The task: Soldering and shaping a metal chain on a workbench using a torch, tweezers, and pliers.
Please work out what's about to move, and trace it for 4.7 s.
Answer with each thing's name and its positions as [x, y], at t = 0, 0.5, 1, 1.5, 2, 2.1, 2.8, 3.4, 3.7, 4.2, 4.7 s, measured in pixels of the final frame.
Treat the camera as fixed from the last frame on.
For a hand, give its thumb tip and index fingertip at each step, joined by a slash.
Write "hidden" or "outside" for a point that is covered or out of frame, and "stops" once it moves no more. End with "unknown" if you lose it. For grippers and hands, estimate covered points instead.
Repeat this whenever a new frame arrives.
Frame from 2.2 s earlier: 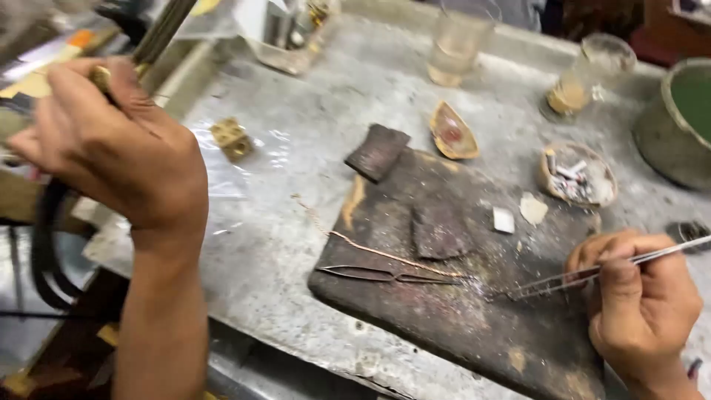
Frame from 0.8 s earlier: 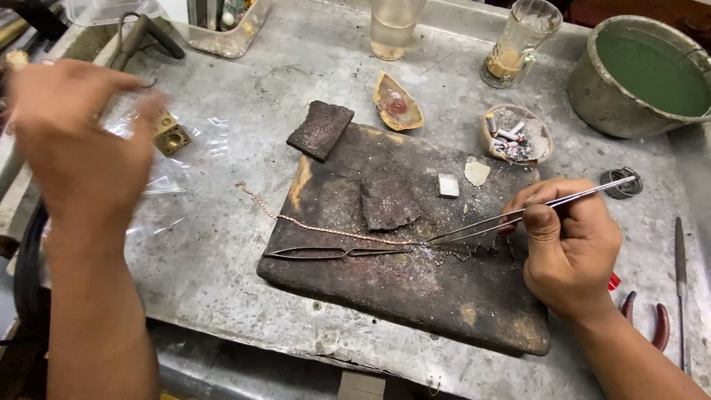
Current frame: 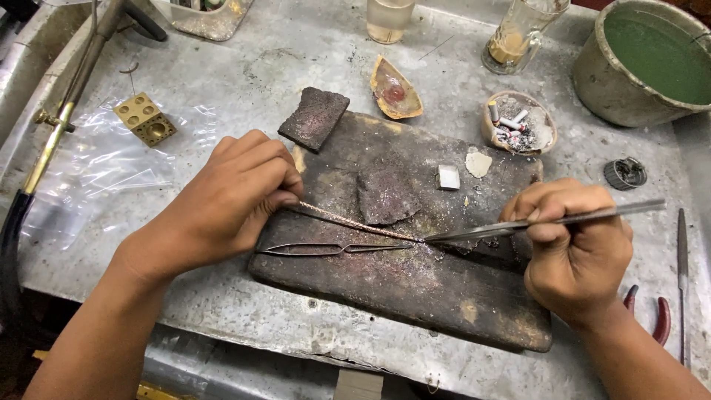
long silver tweezers: [544, 222] [525, 171] [570, 233] [554, 229] [567, 185] [537, 158] [510, 176] [531, 228] [528, 232] stops
bright copper chain: [333, 217] [322, 170] [316, 169] stops
dark tarnished chain: [472, 244] [472, 244] [472, 244] [472, 244] [449, 238] [405, 240] [341, 226] stops
dark cross-locking tweezers: [337, 250] [337, 250] [334, 248] [333, 247] [316, 250] [316, 250] [316, 250] [324, 247] [329, 245] stops
left hand: [285, 190]/[287, 199] [282, 141]/[273, 156] [325, 262]/[308, 238] [319, 261]/[309, 244] [291, 254]/[274, 219] [147, 263]/[180, 222] [270, 253]/[252, 242] [305, 248]/[299, 238] [305, 245]/[299, 236] [308, 243]/[305, 237] [311, 241]/[305, 236]
right hand: [545, 227]/[545, 219] [519, 155]/[518, 164] [559, 236]/[565, 225] [537, 227]/[547, 224] [674, 154]/[645, 161] [643, 116]/[609, 137] [505, 170]/[501, 179] [545, 220]/[545, 222] [544, 224]/[543, 227] stops

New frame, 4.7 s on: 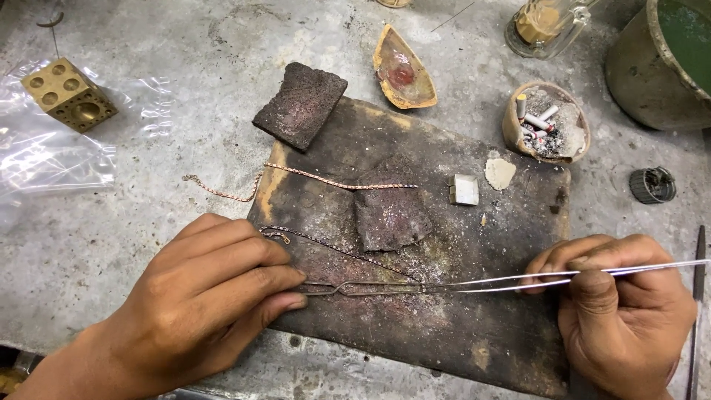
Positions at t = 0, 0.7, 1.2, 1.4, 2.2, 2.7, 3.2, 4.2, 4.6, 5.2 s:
brass gas torch with black hose: outside outside outside outside outside outside outside outside [148, 176] [153, 186]
long silver tweezers: [569, 277] [575, 279] [574, 279] [573, 281] [578, 282] [666, 267] outside outside outside outside
red lighter: [607, 273] [607, 273] [607, 273] [607, 273] [607, 273] [607, 273] [607, 273] [693, 298] outside [504, 354]
left hand: [304, 294]/[295, 282] [305, 296]/[300, 285] [308, 294]/[303, 284] [308, 293]/[303, 283] [311, 296]/[308, 279] [156, 203]/[110, 177] outside unknown
right hand: [590, 271]/[586, 270] [593, 270]/[592, 273] [590, 272]/[592, 275] [592, 273]/[591, 276] [597, 273]/[592, 276] outside outside [696, 337]/outside outside/[570, 350] [515, 392]/[492, 266]

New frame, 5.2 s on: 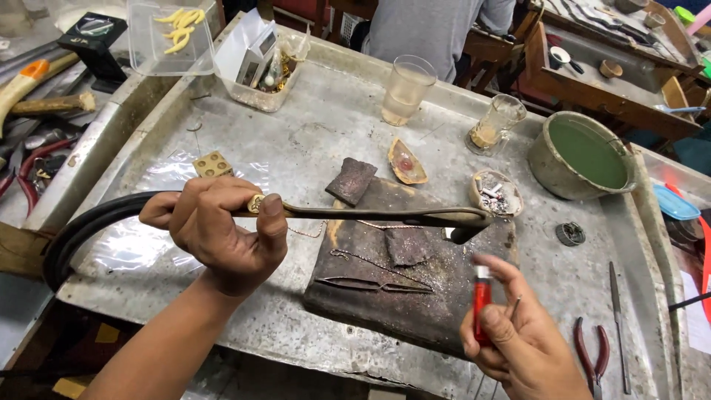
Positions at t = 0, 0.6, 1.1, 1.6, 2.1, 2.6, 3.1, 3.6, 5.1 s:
brass gas torch with black hose: [311, 213] [323, 215] [330, 205] [328, 227] [328, 233] [328, 233] [327, 226] [309, 209] [302, 207]
long silver tweezers: [498, 344] [496, 331] [619, 274] [527, 261] [510, 276] [508, 276] [511, 270] [498, 236] [493, 236]
red lighter: [482, 306] [470, 290] [552, 284] hidden hidden hidden hidden hidden hidden
left hand: [263, 194]/[251, 204] [273, 194]/[259, 207] [268, 182]/[263, 201] [266, 205]/[257, 212] [272, 208]/[266, 219] [272, 209]/[267, 222] [270, 208]/[264, 210] [251, 199]/[244, 205] [241, 198]/[234, 200]
right hand: [486, 307]/[470, 258] [476, 294]/[472, 271] [591, 264]/[581, 256] [517, 271]/[526, 257] [501, 284]/[511, 277] [499, 286]/[511, 279] [504, 278]/[516, 271] [494, 235]/[504, 231] [485, 235]/[497, 232]

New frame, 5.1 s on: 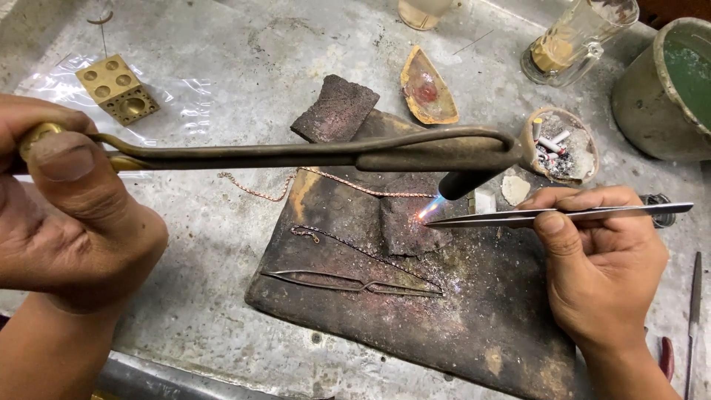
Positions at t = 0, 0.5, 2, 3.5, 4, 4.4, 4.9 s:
brass gas torch with black hose: [194, 159] [191, 163] [197, 159] [212, 164] stops
left hand: [62, 132]/[85, 134] [53, 140]/[84, 139] [64, 137]/[88, 130] [93, 139]/[107, 130] stops

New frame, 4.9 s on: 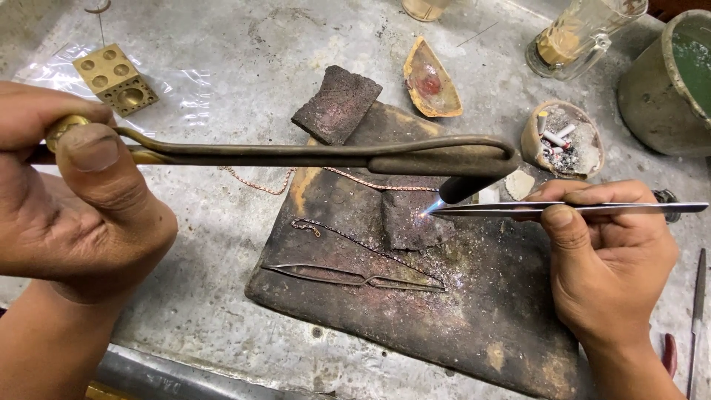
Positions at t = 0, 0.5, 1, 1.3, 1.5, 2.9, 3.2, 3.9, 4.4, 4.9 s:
brass gas torch with black hose: [211, 154] [211, 155] [209, 154] [200, 172] [222, 201] [231, 239] [230, 239] [237, 239] stops
long silver tweezers: [567, 209] [564, 211] [564, 210] [581, 221] [604, 252] [599, 275] [594, 275] stops
left hand: [90, 126]/[103, 122] [86, 133]/[104, 120] [82, 130]/[100, 121] [69, 138]/[97, 134] [89, 172]/[116, 154] [113, 220]/[136, 189] [111, 219]/[127, 187] [114, 226]/[130, 187] [119, 227]/[132, 193] [126, 224]/[135, 185]
right hand: [555, 202]/[575, 202] [551, 206]/[575, 205] [551, 208]/[572, 206] [575, 224]/[596, 217] [601, 266]/[620, 252] [587, 291]/[611, 269] stops

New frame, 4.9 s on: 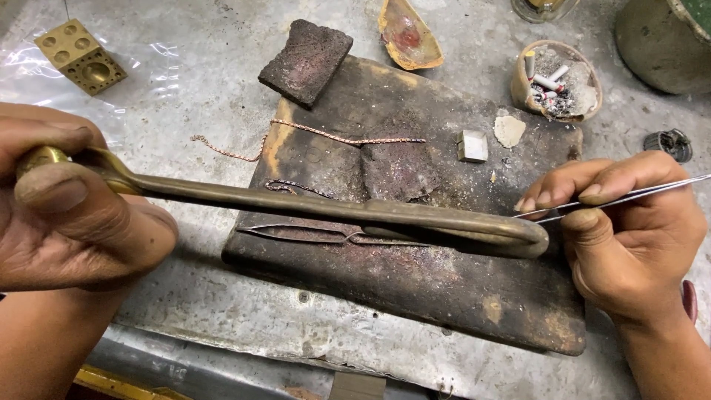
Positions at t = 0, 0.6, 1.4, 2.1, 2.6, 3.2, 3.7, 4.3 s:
left hand: [57, 164]/[78, 136] [48, 171]/[85, 142] [63, 167]/[90, 142] [57, 165]/[90, 142] [63, 167]/[92, 138] [99, 162]/[89, 135] [81, 159]/[92, 136] [86, 166]/[96, 139]

